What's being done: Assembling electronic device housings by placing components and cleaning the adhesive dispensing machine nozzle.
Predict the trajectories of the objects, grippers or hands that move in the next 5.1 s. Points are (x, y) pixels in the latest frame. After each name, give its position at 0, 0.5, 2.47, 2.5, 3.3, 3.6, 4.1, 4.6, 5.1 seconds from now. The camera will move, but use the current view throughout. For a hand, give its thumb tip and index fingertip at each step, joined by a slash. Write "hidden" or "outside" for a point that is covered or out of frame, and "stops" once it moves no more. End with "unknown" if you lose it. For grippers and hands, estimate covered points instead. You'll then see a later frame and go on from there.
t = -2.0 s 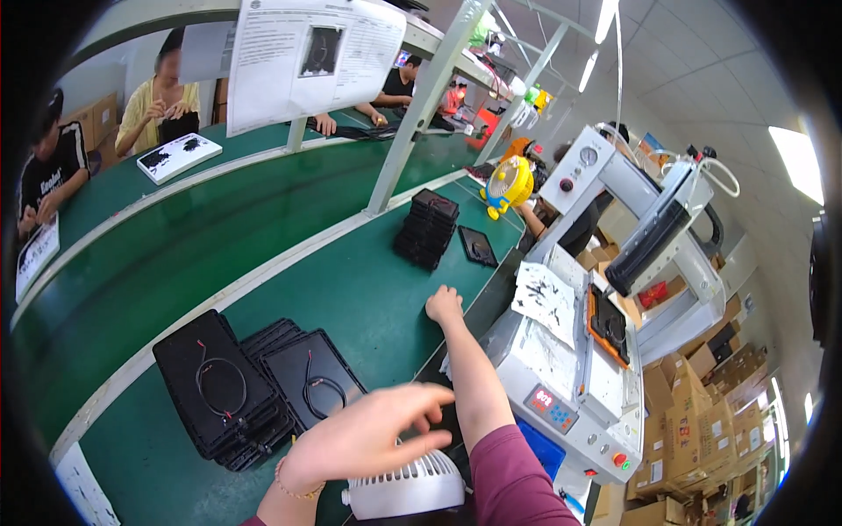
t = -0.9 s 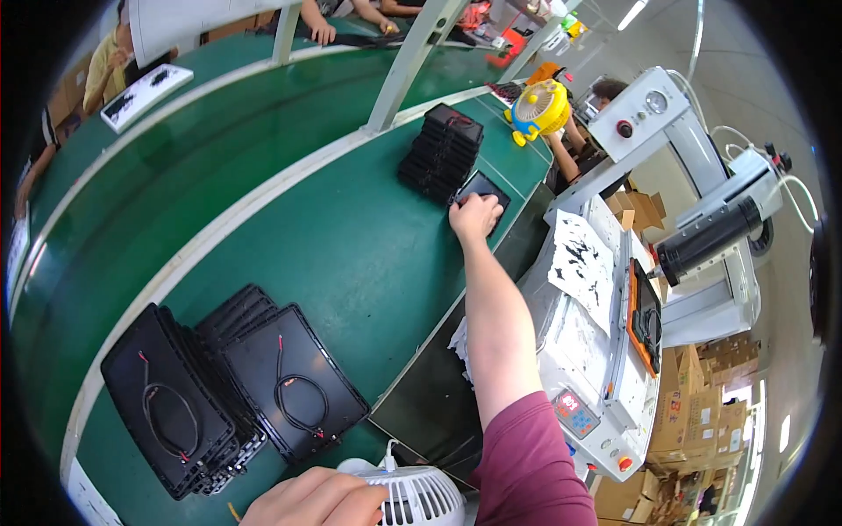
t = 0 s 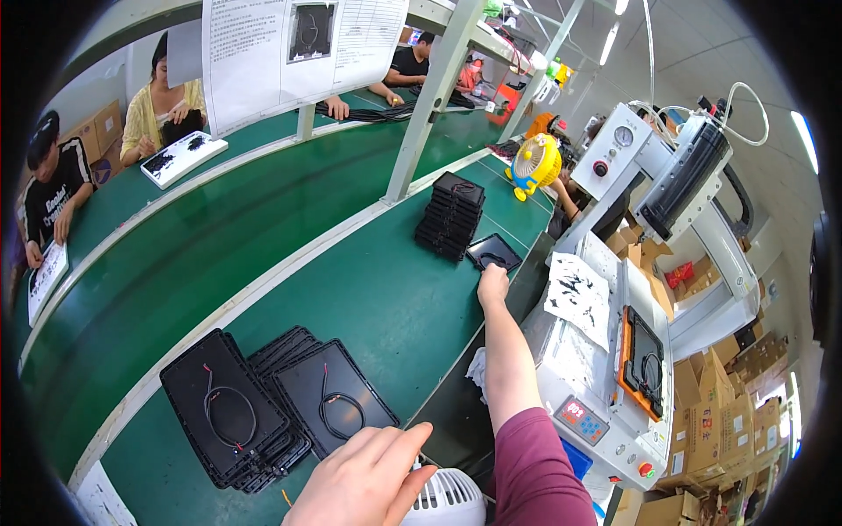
black housing with coiled cable: (493, 254) (493, 255) (457, 189) (456, 187) (425, 216) (400, 242) (401, 271) (396, 265) (463, 290)
stack of black housings: (450, 217) (450, 217) (442, 217) (441, 216) (420, 261) (401, 289) (401, 304) (465, 364) (465, 364)
left hand: (421, 472)/(426, 432) (417, 461)/(413, 415) (397, 445)/(384, 397) (396, 444)/(383, 396) (412, 480)/(409, 424) (408, 472)/(400, 419) (408, 386)/(410, 358) (363, 266)/(349, 265) (396, 276)/(401, 272)
right hand: (489, 273)/(490, 272) (495, 270)/(497, 268) (414, 239)/(472, 222) (415, 238)/(473, 221) (402, 296)/(461, 258) (387, 330)/(447, 282) (387, 360)/(452, 304) (554, 500)/(553, 479) (540, 484)/(537, 476)

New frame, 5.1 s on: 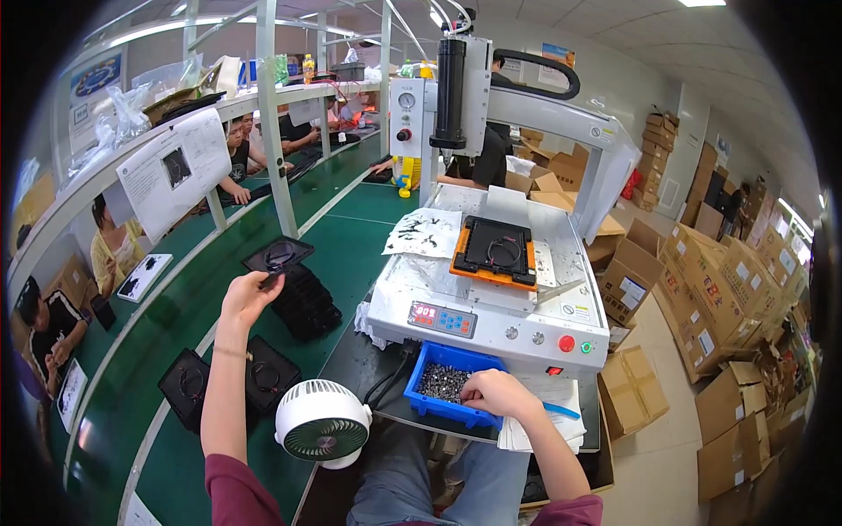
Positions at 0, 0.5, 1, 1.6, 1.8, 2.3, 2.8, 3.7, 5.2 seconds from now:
black housing with coiled cable: (278, 256) (373, 342) (400, 372) (391, 369) (393, 369) (397, 370) (500, 365) (596, 313) (497, 241)
black housing with coiled cable: (499, 249) (499, 249) (499, 249) (499, 249) (499, 249) (499, 249) (499, 249) (486, 219) (423, 290)
small dark ring nut: hidden hidden (472, 423) (417, 434) (418, 436) (428, 427) hidden hidden hidden
left hand: (263, 273)/(267, 270) (349, 363)/(354, 340) (397, 402)/(387, 374) (397, 402)/(383, 372) unknown
right hand: (471, 401)/(466, 394) (475, 390)/(476, 385) (471, 427)/(470, 411) (427, 445)/(423, 428) (430, 448)/(424, 428) (415, 440)/(462, 346) (508, 425)/(554, 319) (590, 362)/(630, 286) (581, 364)/(594, 345)

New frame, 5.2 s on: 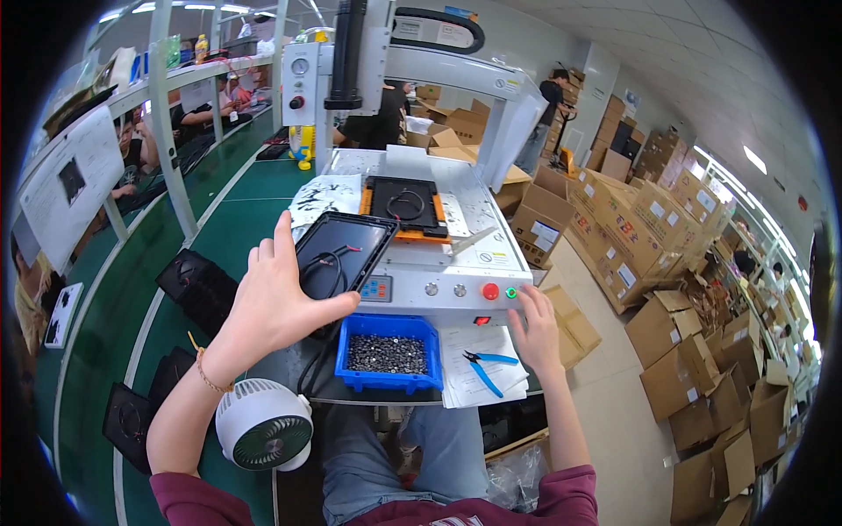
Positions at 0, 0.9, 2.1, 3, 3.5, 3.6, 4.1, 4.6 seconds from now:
black housing with coiled cable: (337, 260) (447, 388) (428, 441) (349, 389) (352, 396) (353, 397) (359, 403) (365, 412)
left hand: (347, 299)/(276, 216) (440, 411)/(384, 350) (388, 428)/(455, 428) (364, 416)/(375, 352) (386, 433)/(380, 364) (384, 434)/(384, 363) (360, 426)/(387, 370) (366, 429)/(398, 381)
right hand: (512, 312)/(522, 292) (493, 390)/(475, 376) (459, 434)/(440, 430) (485, 427)/(466, 420) (439, 445)/(434, 435) (434, 449)/(430, 444) (422, 456)/(418, 456) (421, 457)/(416, 457)

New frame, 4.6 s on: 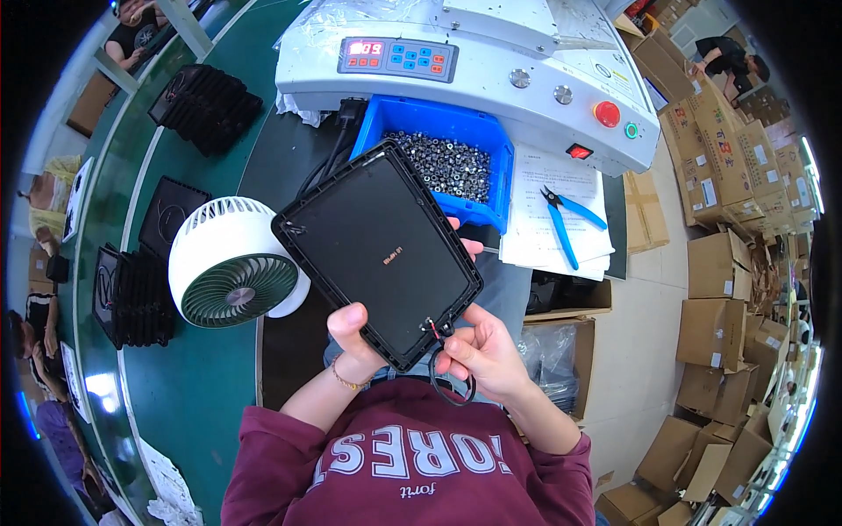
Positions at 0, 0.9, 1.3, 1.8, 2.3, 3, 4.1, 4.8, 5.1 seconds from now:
black housing with coiled cable: (378, 252) (383, 261) (376, 265) (366, 261) (365, 265) (143, 434) (215, 463) (216, 450) (218, 452)
left hand: (358, 298)/(437, 211) (378, 318)/(447, 219) (360, 306)/(434, 221) (341, 297)/(421, 215) (341, 302)/(419, 215) (153, 495)/(125, 429) (219, 457)/(209, 493) (244, 457)/(224, 491) (246, 458)/(226, 493)
right hand: (446, 336)/(440, 332) (444, 341)/(449, 345) (445, 336)/(448, 337) (444, 333)/(447, 330) (442, 332)/(452, 336) (471, 308)/(441, 308) (418, 287)/(409, 294) (417, 296)/(411, 300) (418, 295)/(412, 299)

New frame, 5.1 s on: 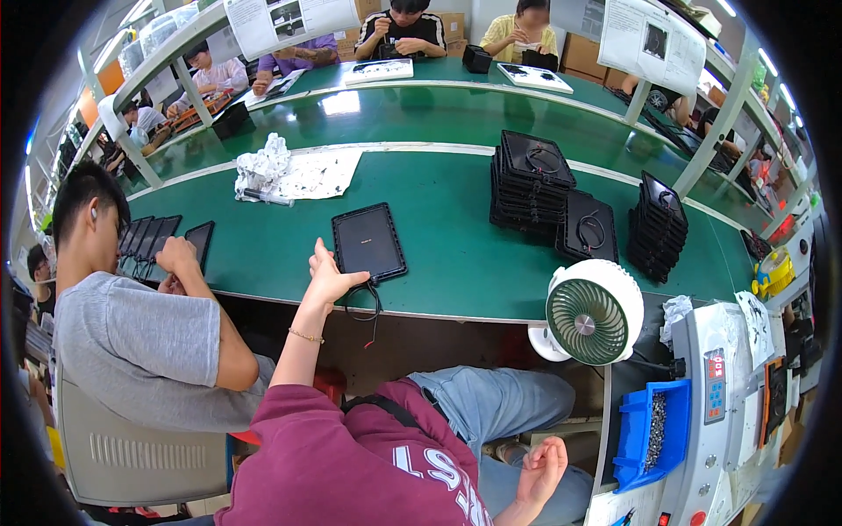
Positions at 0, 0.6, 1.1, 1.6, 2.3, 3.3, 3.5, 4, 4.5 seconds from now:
black housing with coiled cable: (368, 245) (372, 242) (368, 238) (333, 239) hidden hidden hidden hidden hidden
glue-stained white paper sheet: (754, 326) (754, 326) (754, 326) (754, 326) (754, 326) (754, 326) (754, 326) (761, 323) (783, 320)
left hand: (367, 277)/(317, 240) (373, 279)/(322, 236) (413, 252)/(342, 215) (329, 296)/(273, 250) (446, 161)/(448, 128) (738, 303)/(737, 302) (732, 273)/(724, 273) (756, 281)/(747, 290) (779, 294)/(775, 297)
right hand: (553, 444)/(548, 440) (554, 448)/(549, 442) (557, 449)/(552, 446) (555, 444)/(551, 439) (543, 451)/(536, 441) (770, 459)/(774, 455) outside/(728, 522) outside outside

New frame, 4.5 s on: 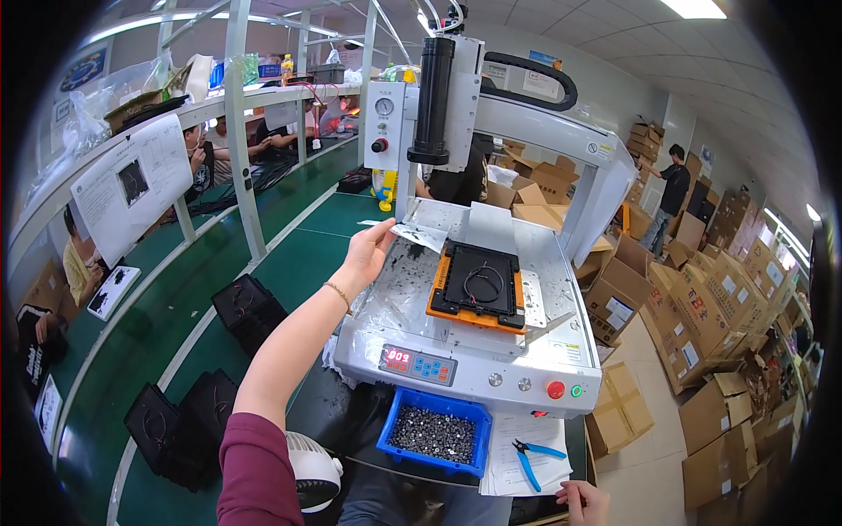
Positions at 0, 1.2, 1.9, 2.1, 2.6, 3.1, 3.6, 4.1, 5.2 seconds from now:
glue-stained white paper sheet: (408, 234) (388, 224) (387, 225) (387, 222) (398, 201) (399, 196) (388, 191) (393, 199) (401, 193)
left hand: (387, 217)/(388, 220) (366, 215)/(375, 217) (395, 232)/(389, 229) (391, 221)/(391, 219) (409, 204)/(412, 201) (408, 199)/(411, 195) (397, 198)/(398, 196) (401, 197)/(405, 192) (416, 190)/(416, 181)
right hand: (573, 489)/(566, 486) (557, 506)/(553, 503) (554, 505)/(552, 501) (554, 507)/(552, 502) (557, 511)/(556, 505) (553, 510)/(551, 505) (548, 510)/(546, 505) (549, 511)/(548, 506) (540, 510)/(539, 505)

